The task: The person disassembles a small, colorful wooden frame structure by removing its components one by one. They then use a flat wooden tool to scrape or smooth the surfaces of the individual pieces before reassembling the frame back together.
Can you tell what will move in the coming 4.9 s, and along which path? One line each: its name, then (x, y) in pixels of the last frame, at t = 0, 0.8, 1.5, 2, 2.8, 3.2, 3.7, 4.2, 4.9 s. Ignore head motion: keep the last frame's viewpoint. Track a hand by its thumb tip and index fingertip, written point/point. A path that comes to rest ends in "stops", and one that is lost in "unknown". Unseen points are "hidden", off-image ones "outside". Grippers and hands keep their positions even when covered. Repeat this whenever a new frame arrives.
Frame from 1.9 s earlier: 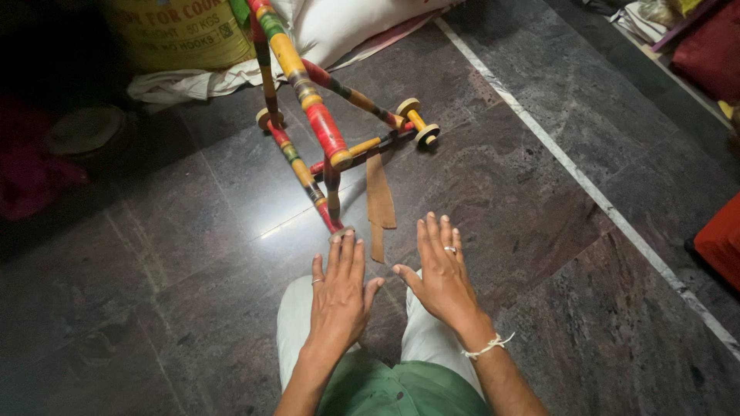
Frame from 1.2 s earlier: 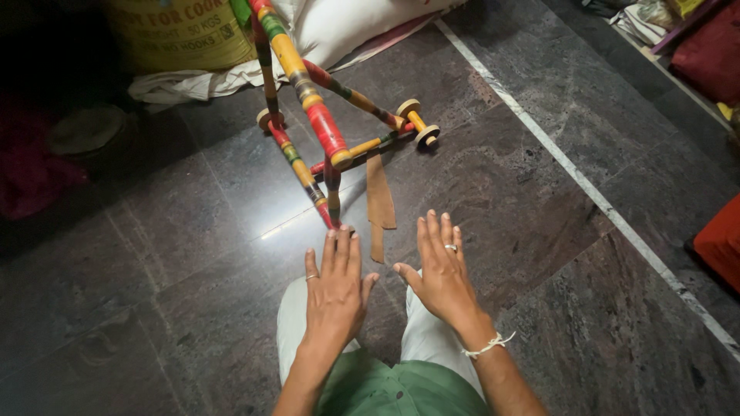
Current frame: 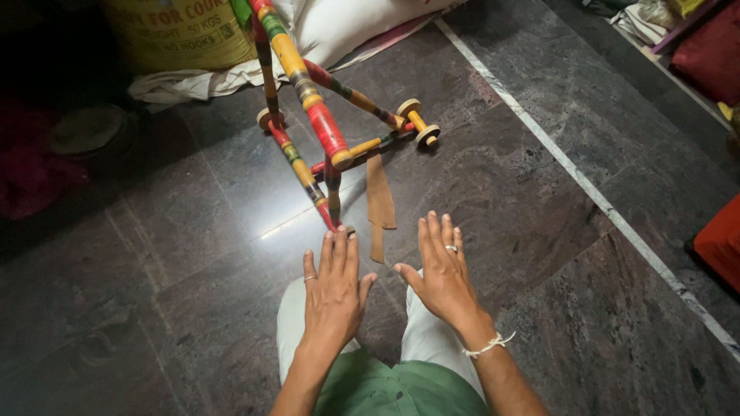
colorful wooden wheeled walker frame: (330, 121) (330, 121) (330, 121) (317, 112) (347, 141) (382, 156) (408, 179) (438, 193) (421, 183)
left hand: (373, 275)/(350, 236) (362, 269)/(351, 258) (329, 238)/(321, 222) (340, 205)/(325, 177) (319, 167)/(304, 141) (312, 137)/(298, 97) (337, 147)/(329, 105) (347, 171)/(345, 140) (333, 201)/(330, 174)
right hand: (398, 268)/(424, 219) (406, 252)/(408, 250) (346, 213)/(369, 178) (323, 167)/(336, 136) (419, 191)/(423, 156) (487, 197)/(484, 162) (550, 212)/(539, 181) (570, 239)/(568, 204) (571, 172)/(569, 145)

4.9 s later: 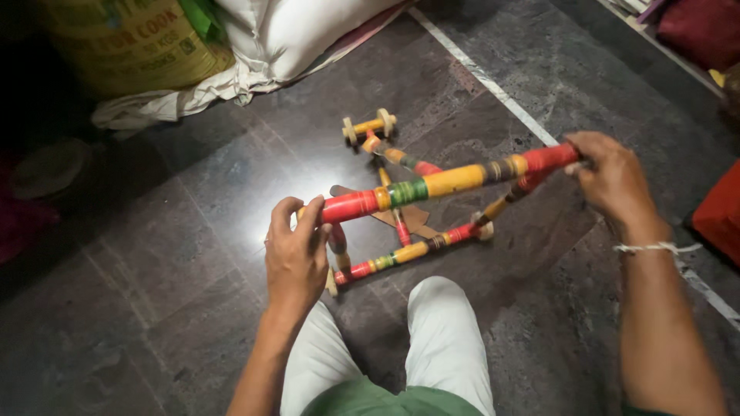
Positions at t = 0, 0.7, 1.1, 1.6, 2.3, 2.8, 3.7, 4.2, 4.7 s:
colorful wooden wheeled walker frame: (416, 194) (401, 192) (372, 179) (358, 188) (359, 191) (376, 186) (398, 181) (427, 179) (432, 188)
left hand: (326, 228)/(319, 200) (348, 258)/(335, 233) (374, 278)/(363, 245) (420, 295)/(408, 262) (327, 232)/(308, 228) (336, 220)/(333, 222) (338, 205)/(333, 204) (354, 197)/(347, 195) (365, 211)/(361, 205)
right hand: (571, 167)/(567, 139) (458, 148)/(474, 144) (435, 114)/(440, 115) (398, 163)/(414, 131) (393, 170)/(396, 140) (425, 176)/(434, 129) (513, 185)/(518, 142) (548, 194)/(551, 178) (529, 198)/(534, 189)

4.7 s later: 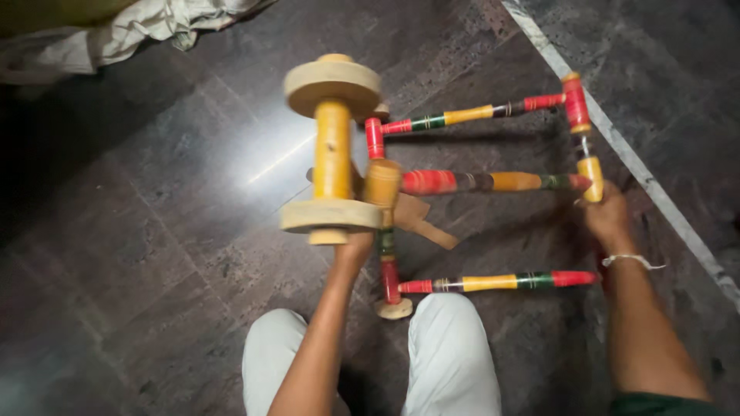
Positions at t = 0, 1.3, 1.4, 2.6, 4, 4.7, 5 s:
left hand: (373, 213)/(367, 205) (377, 223)/(369, 205) (374, 237)/(362, 224) (375, 250)/(374, 234) (380, 243)/(365, 210) stops
right hand: (579, 198)/(586, 184) (402, 224)/(418, 206) (384, 206)/(400, 192) (371, 204)/(381, 202) (388, 201)/(397, 196) (380, 206)/(386, 205) (374, 208)/(380, 206)

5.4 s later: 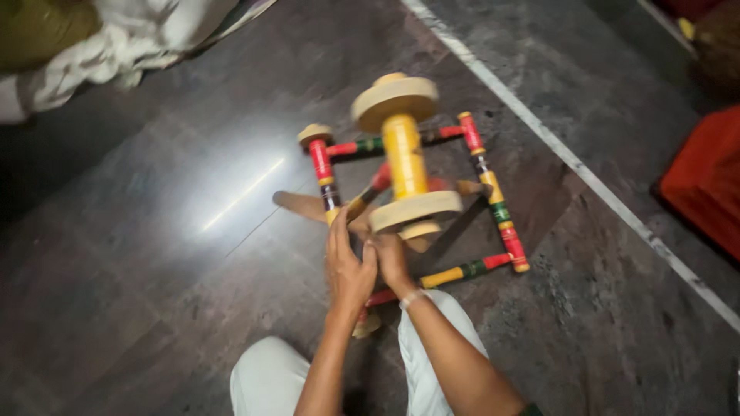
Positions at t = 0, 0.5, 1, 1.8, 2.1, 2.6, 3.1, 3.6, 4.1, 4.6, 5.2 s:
colorful wooden wheeled walker frame: (416, 191) (414, 196) (402, 194) (395, 175) (410, 178) (434, 196) (423, 234) (420, 229) (480, 219) (517, 219) (519, 221)
left hand: (365, 240)/(340, 210) (381, 215)/(377, 201) (353, 212)/(344, 211) (302, 244)/(288, 244) (324, 247)/(320, 244) (346, 248)/(351, 242) (389, 293)/(390, 293) (389, 345)/(386, 342) (379, 354)/(370, 348) (357, 359)/(346, 347) (371, 344)/(364, 331)
right hand: (367, 237)/(366, 235) (507, 235)/(523, 229) (500, 232)/(506, 232) (574, 155)/(599, 140) (597, 160)/(626, 140) (629, 213)/(665, 184) (578, 247)/(628, 222) (576, 222)/(615, 208) (654, 237)/(684, 245) (685, 233)/(712, 243) (687, 240)/(714, 249)

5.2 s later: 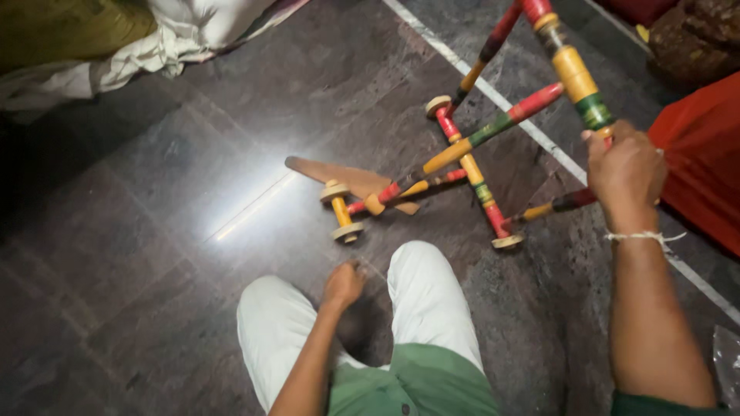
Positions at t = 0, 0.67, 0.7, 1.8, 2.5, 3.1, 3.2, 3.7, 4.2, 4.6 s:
colorful wooden wheeled walker frame: (474, 144) (468, 141) (468, 141) (468, 141) (461, 141) (461, 146) (463, 146) (465, 150) (452, 158) (459, 158)
flat knife-shaped wooden tool: (353, 181) (353, 181) (353, 181) (457, 274) (470, 249) (470, 249) (470, 249) (470, 249) (444, 280) (451, 276)
left hand: (364, 271)/(358, 265) (390, 220)/(385, 211) (388, 222)/(384, 214) (471, 170)/(465, 147) (529, 118)/(517, 96) (533, 112)/(523, 108) (533, 114)/(523, 108) (524, 128)/(517, 110) (437, 174)/(430, 153) (421, 185)/(417, 166)
right hand: (586, 132)/(608, 140) (485, 194)/(483, 197) (470, 200)/(465, 205) (472, 321)/(486, 308) (533, 117)/(562, 97) (546, 123)/(562, 111) (546, 122)/(563, 109) (537, 160)/(544, 153) (457, 321)/(468, 314) (474, 326)/(484, 317)

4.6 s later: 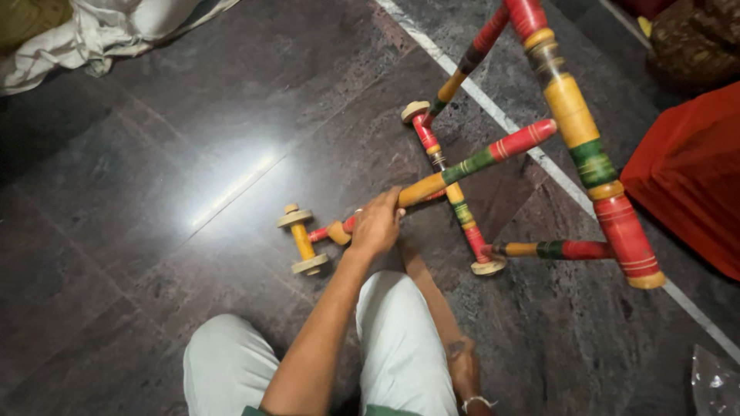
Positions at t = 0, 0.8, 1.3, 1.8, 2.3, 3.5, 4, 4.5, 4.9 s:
colorful wooden wheeled walker frame: (445, 177) (446, 174) (461, 167) (459, 163) (458, 170) (458, 173) (455, 175) (442, 174) (440, 173)
flat knife-shaped wooden tool: (432, 297) (522, 328) (522, 309) (522, 310) (581, 218) (567, 206) (501, 264) (465, 311) (454, 308)
left hand: (403, 209)/(398, 186) (407, 204)/(402, 180) (408, 203)/(409, 187) (409, 203)/(405, 181) (422, 197)/(421, 178) (421, 201)/(423, 184) (415, 202)/(418, 181) (401, 204)/(407, 183) (401, 205)/(406, 184)
right hand: (454, 348)/(465, 337) (610, 395)/(616, 351) (557, 360)/(554, 336) (558, 364)/(566, 321) (572, 261)/(586, 253) (538, 258)/(553, 255) (505, 315)/(525, 297) (465, 361)/(482, 346) (458, 357)/(459, 345)

